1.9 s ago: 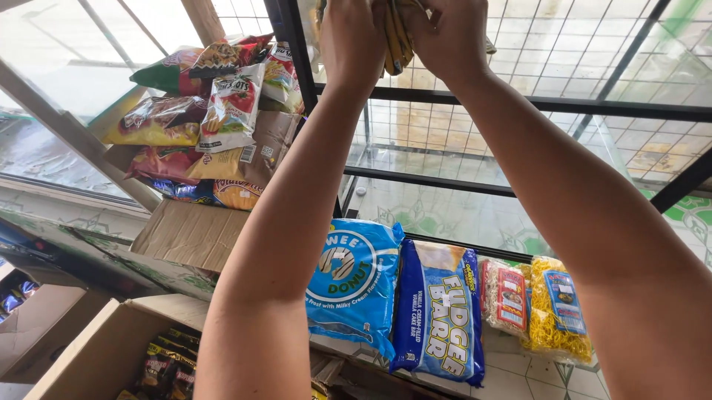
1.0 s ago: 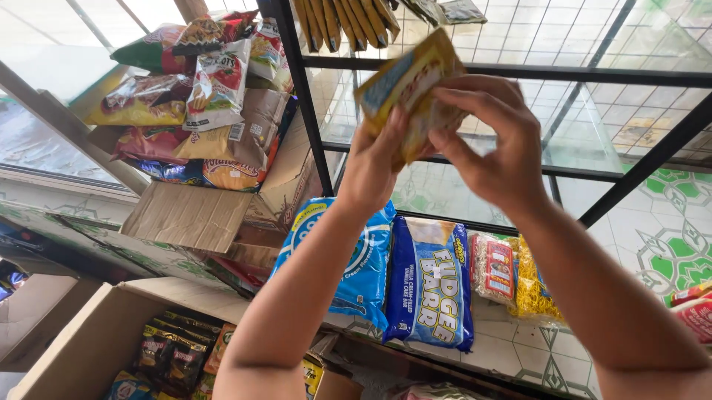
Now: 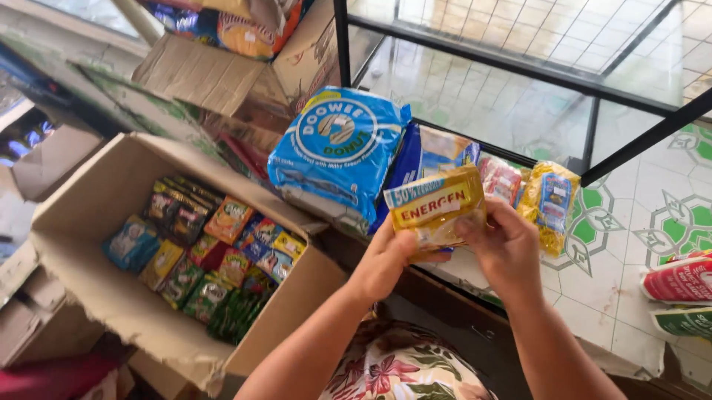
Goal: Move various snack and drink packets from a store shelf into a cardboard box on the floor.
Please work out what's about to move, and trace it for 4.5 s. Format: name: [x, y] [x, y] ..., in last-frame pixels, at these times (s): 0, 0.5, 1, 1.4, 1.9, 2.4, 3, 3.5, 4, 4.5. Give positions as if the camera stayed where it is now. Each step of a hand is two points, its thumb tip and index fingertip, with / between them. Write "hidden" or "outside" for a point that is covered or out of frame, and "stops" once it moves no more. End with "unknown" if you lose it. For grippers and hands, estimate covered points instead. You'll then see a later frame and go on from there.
small stack of yellow Energen sachets: [436, 211] [377, 299] [247, 297] [224, 255] [232, 236] [247, 255] [254, 261] [249, 254] [215, 250] [215, 250]
left hand: [416, 228]/[428, 200] [350, 299]/[339, 277] [188, 321]/[190, 298] [162, 260]/[153, 243] [195, 231]/[187, 214] [231, 245]/[234, 224] [219, 266]/[241, 254] [218, 264]/[241, 254] [252, 245]/[239, 239] [333, 169]/[342, 129]
right hand: [464, 225]/[466, 209] [381, 309]/[373, 297] [229, 314]/[232, 291] [200, 268]/[202, 248] [212, 234]/[216, 211] [262, 290]/[261, 283] [240, 296]/[239, 284] [231, 294]/[235, 283] [275, 282]/[258, 264] [357, 146]/[348, 139]

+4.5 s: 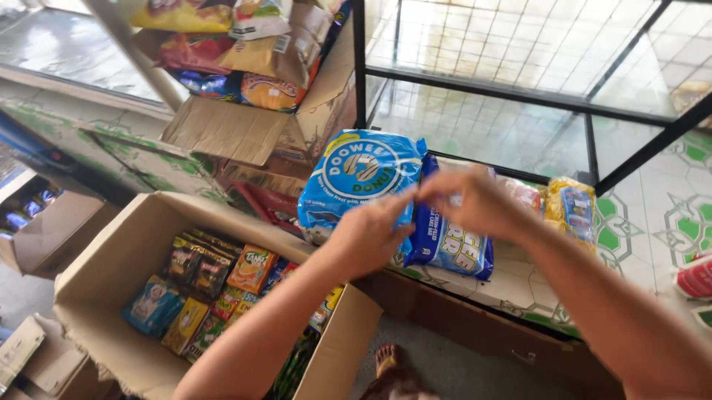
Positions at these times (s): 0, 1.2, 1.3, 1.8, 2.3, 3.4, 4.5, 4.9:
long folded strip of yellow Energen sachets: hidden outside outside [471, 103] [490, 168] [529, 143] [562, 147] [597, 152]
left hand: [409, 224]/[413, 185] outside outside [478, 116]/[460, 83] [468, 152]/[430, 120] [516, 177]/[476, 121] [493, 204]/[506, 154] [475, 180]/[473, 165]
right hand: [429, 200]/[419, 194] outside outside [502, 145]/[524, 83] [514, 179]/[530, 158] [548, 144]/[547, 129] [595, 158]/[597, 136] [651, 144]/[670, 95]

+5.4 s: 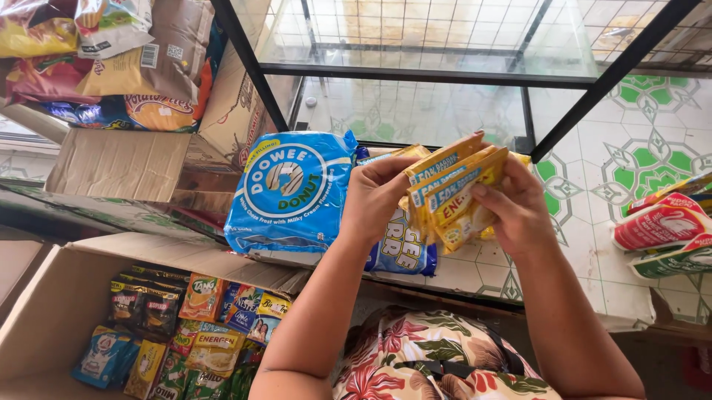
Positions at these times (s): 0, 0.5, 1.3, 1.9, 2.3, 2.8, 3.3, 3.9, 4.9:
long folded strip of yellow Energen sachets: [456, 194] [492, 170] [452, 184] [450, 205] [477, 165] [451, 195] [441, 199] [529, 295] outside
left hand: [414, 173]/[423, 162] [412, 214]/[411, 150] [453, 218]/[423, 155] [430, 191]/[428, 166] [385, 182]/[417, 183] [432, 187]/[423, 173] [401, 230]/[365, 191] [561, 353]/[456, 244] outside
right hand: [476, 189]/[477, 152] [533, 165]/[533, 133] [476, 182]/[477, 158] [484, 200]/[471, 155] [537, 169]/[515, 167] [474, 176]/[458, 169] [458, 208]/[463, 184] [547, 296]/[512, 247] outside

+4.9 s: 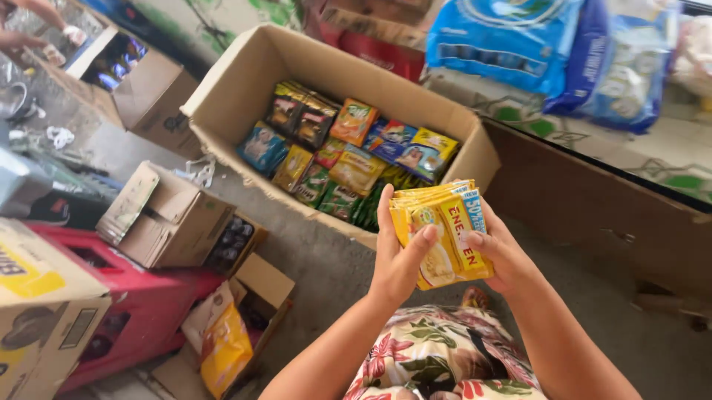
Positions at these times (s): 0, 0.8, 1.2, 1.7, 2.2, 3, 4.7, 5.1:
long folded strip of yellow Energen sachets: [442, 234] [353, 110] [296, 152] [306, 179] [305, 178] [313, 177] hidden hidden
left hand: [435, 232]/[393, 189] [285, 80]/[312, 81] [320, 134]/[331, 161] [323, 186]/[329, 196] [326, 191]/[332, 191] [327, 181]/[321, 171] [641, 60]/[671, 22] outside
right hand: [470, 235]/[454, 190] [407, 108]/[387, 103] [321, 162]/[324, 143] [323, 194]/[328, 173] [326, 211]/[350, 180] [331, 201]/[343, 161] outside outside

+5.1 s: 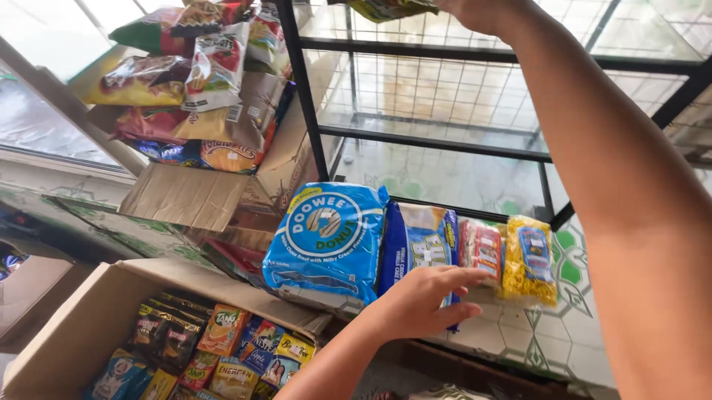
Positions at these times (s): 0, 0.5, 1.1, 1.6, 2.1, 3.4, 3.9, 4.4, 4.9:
yellow-green Knorr sachet strip: [389, 9] [394, 6] [468, 45] [429, 233] [425, 247] [478, 289] [455, 295] [404, 315] [390, 327]
left hand: [477, 313]/[490, 273] [395, 30]/[400, 6] [455, 14]/[447, 17] [417, 215]/[407, 227] [419, 250]/[396, 231] [446, 297]/[451, 278] [406, 276]/[411, 277] [387, 321]/[381, 291] [340, 319]/[368, 296]
right hand: [429, 0]/outside [413, 27]/[421, 3] unknown

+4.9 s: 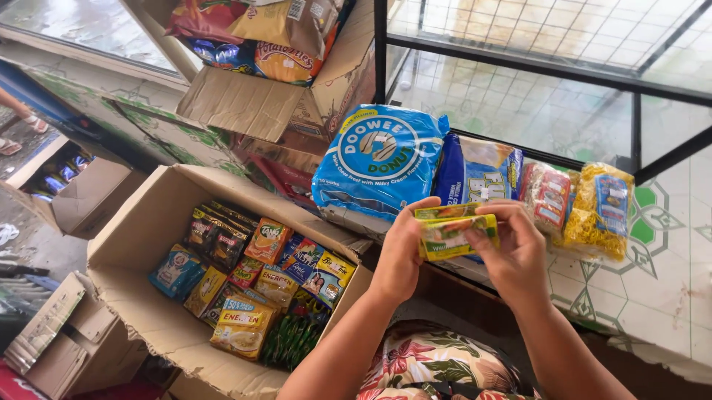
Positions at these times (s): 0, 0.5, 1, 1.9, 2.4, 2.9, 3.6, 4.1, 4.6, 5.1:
yellow-green Knorr sachet strip: [456, 231] [488, 304] [489, 399] [237, 360] [274, 244] [257, 290] [228, 284] [236, 284] hidden hidden
left hand: [408, 216]/[435, 201] [478, 283]/[472, 274] [469, 379]/[470, 367] [200, 351]/[214, 341] [173, 237]/[179, 231] [253, 280]/[255, 279] [239, 278]/[245, 256] [232, 273]/[243, 263] [238, 328]/[265, 300] [370, 379]/[400, 343]
right hand: [471, 231]/[478, 214] [516, 288]/[500, 270] [515, 386]/[503, 374] [256, 361]/[254, 335] [282, 249]/[293, 230] [251, 281]/[252, 269] [238, 280]/[245, 264] [229, 294]/[245, 269] [272, 340]/[282, 305] [405, 396]/[410, 355]

